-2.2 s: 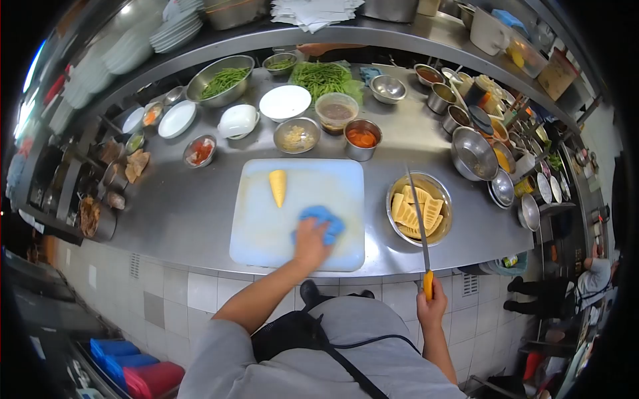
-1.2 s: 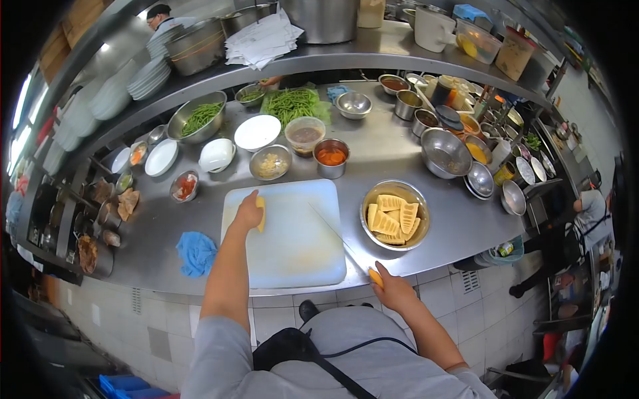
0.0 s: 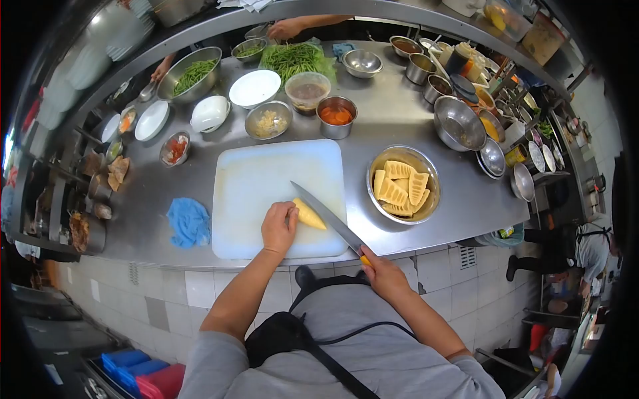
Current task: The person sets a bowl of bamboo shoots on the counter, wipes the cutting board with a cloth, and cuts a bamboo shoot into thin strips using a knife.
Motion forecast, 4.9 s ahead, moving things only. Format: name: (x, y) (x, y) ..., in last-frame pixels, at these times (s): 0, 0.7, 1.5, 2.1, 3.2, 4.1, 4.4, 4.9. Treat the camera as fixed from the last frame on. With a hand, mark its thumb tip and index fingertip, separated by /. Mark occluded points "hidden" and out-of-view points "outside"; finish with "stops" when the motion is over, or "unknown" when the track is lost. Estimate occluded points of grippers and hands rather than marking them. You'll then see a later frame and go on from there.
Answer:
right hand: (363, 264)/(363, 245) (372, 272)/(369, 255) (380, 274)/(378, 257) (381, 270)/(378, 254) (383, 270)/(380, 254) (372, 259)/(370, 244) (388, 271)/(384, 256) (375, 264)/(374, 250)

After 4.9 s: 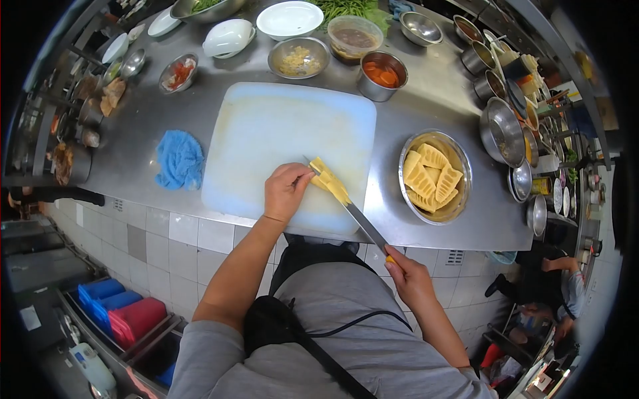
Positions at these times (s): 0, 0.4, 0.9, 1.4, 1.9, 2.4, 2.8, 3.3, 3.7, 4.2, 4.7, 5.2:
knife with yellow handle: (354, 212) (346, 199) (357, 194) (372, 204) (403, 243) (373, 226) (347, 217) (346, 216) (342, 215) (348, 230) (346, 227) (343, 225)
yellow bamboo shoot: (326, 181) (323, 175) (337, 191) (334, 189) (337, 175) (290, 171) (303, 178) stops
left hand: (309, 171)/(307, 167) (311, 172)/(308, 166) (339, 178)/(352, 168) (335, 167)/(349, 166) (332, 164)/(336, 145) (294, 186)/(280, 170) (304, 198)/(300, 180) (298, 189)/(304, 180) (301, 185)/(303, 177) stops
right hand: (387, 263)/(389, 245) (374, 247)/(376, 230) (375, 242)/(380, 224) (391, 256)/(397, 239) (421, 300)/(430, 284) (396, 281)/(407, 258) (378, 269)/(381, 249) (378, 271)/(382, 249) (373, 275)/(371, 245) (389, 302)/(378, 267) (382, 291)/(371, 255) (378, 287)/(370, 252)

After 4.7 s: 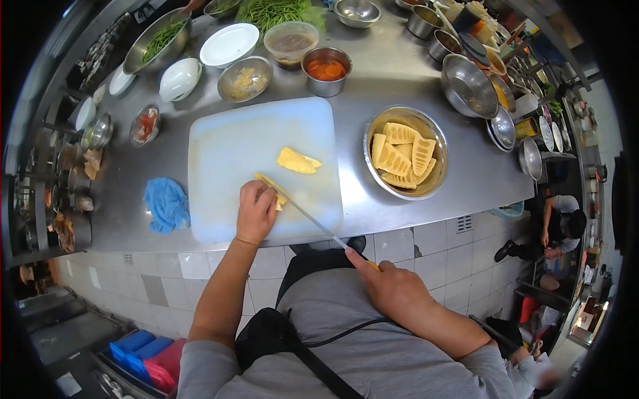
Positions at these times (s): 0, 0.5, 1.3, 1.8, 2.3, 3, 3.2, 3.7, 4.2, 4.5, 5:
knife with yellow handle: (319, 226) (317, 225) (301, 209) (317, 226) (304, 213) (301, 214) (300, 214) (312, 227) (385, 237) (373, 239) (378, 237)
yellow bamboo shoot: (274, 193) (273, 193) (274, 187) (276, 186) (276, 186) (277, 189) (277, 188) (287, 187) (287, 194) (287, 196) (277, 191)
left hand: (273, 196)/(273, 189) (272, 195)/(273, 189) (272, 195)/(272, 188) (273, 195)/(272, 188) (272, 195)/(272, 188) (263, 199)/(265, 184) (265, 206)/(269, 195) (275, 181)/(285, 178) (280, 188)/(290, 179) (283, 190)/(291, 187) (265, 185)/(274, 176)
right hand: (373, 280)/(351, 247) (368, 277)/(349, 244) (348, 259)/(332, 229) (371, 286)/(355, 251) (359, 266)/(337, 233) (350, 254)/(319, 229) (352, 257)/(319, 231) (372, 268)/(341, 246) (420, 291)/(413, 271) (408, 290)/(404, 270) (409, 289)/(408, 266)

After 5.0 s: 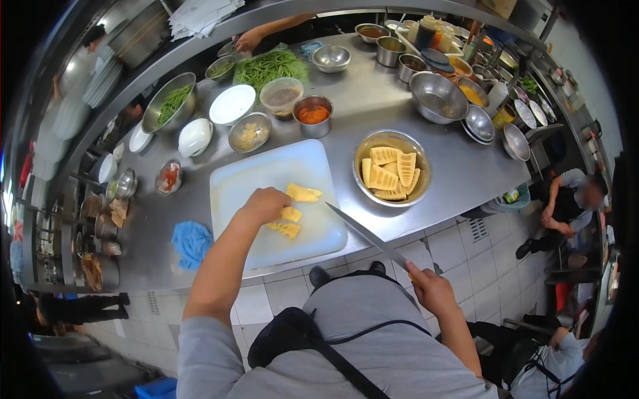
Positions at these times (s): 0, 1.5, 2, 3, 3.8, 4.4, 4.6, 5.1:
knife with yellow handle: (376, 241) (372, 233) (342, 230) (308, 231) (312, 243) (316, 260) (327, 252) (366, 214)
yellow bamboo shoot: (288, 219) (288, 231) (267, 229) (273, 223) (274, 224) (269, 227) (261, 227) (273, 227)
left hand: (277, 214)/(284, 206) (283, 231)/(286, 220) (256, 232)/(246, 223) (269, 226)/(271, 224) (272, 225)/(272, 224) (260, 223)/(261, 220) (247, 221)/(247, 216) (274, 231)/(270, 222)
right hand: (416, 283)/(408, 260) (411, 274)/(405, 249) (391, 258)/(377, 239) (338, 246)/(330, 233) (345, 257)/(335, 243) (352, 270)/(341, 256) (370, 265)/(357, 250) (402, 249)/(397, 228)

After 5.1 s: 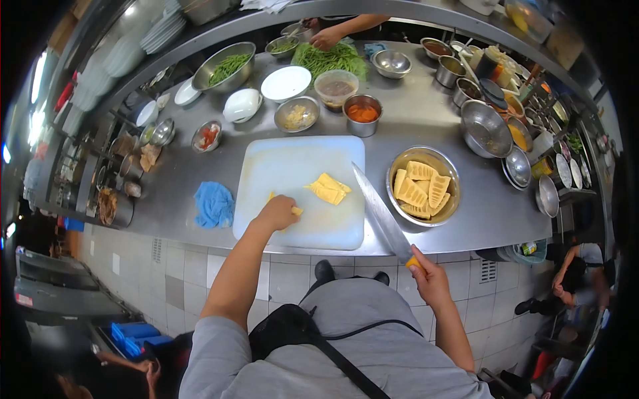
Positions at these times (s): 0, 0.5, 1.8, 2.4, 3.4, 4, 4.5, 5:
knife with yellow handle: (387, 222) (390, 229) (321, 227) (329, 245) (387, 240) (402, 236) (358, 242) (325, 237)
yellow bamboo shoot: (296, 209) (316, 194) (326, 191) stops
left hand: (296, 214)/(294, 205) (303, 187)/(299, 183) (293, 214)/(289, 212) (290, 213)/(288, 211) (293, 217)/(294, 210) (283, 206)/(282, 197) (287, 222)/(288, 218) (289, 221)/(289, 216)
right hand: (411, 266)/(413, 245) (411, 271)/(414, 251) (345, 249)/(341, 233) (360, 264)/(354, 247) (414, 277)/(415, 256) (422, 279)/(426, 259) (395, 271)/(391, 251) (364, 263)/(352, 243)

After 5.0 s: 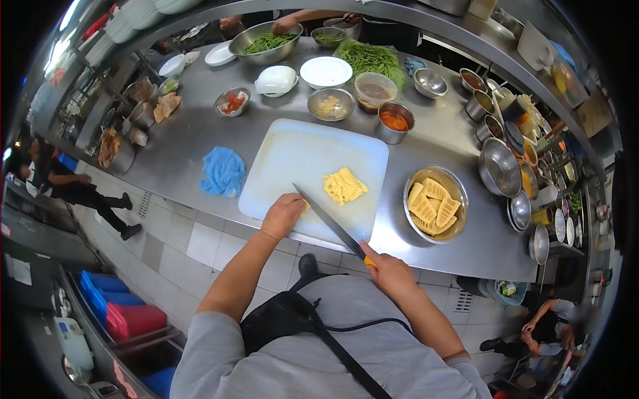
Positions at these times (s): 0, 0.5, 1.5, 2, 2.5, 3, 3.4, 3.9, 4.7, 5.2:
knife with yellow handle: (337, 229) (337, 230) (407, 243) (395, 246) (386, 222) (394, 224) (386, 216) (363, 190) (362, 184) (357, 179)
left hand: (303, 206)/(304, 201) (301, 206)/(304, 201) (303, 213)/(314, 209) (323, 196)/(329, 193) (349, 193)/(346, 167) (360, 198)/(360, 172) (262, 156)/(248, 136) (339, 183)/(339, 174) (345, 177)/(349, 170) (344, 177)/(347, 170)
right hand: (370, 263)/(363, 241) (373, 267)/(365, 247) (410, 289)/(422, 270) (402, 291)/(411, 273) (404, 264)/(404, 245) (396, 271)/(409, 255) (390, 261)/(400, 250) (381, 226)/(386, 219) (379, 219)/(387, 217) (376, 217)/(384, 214)

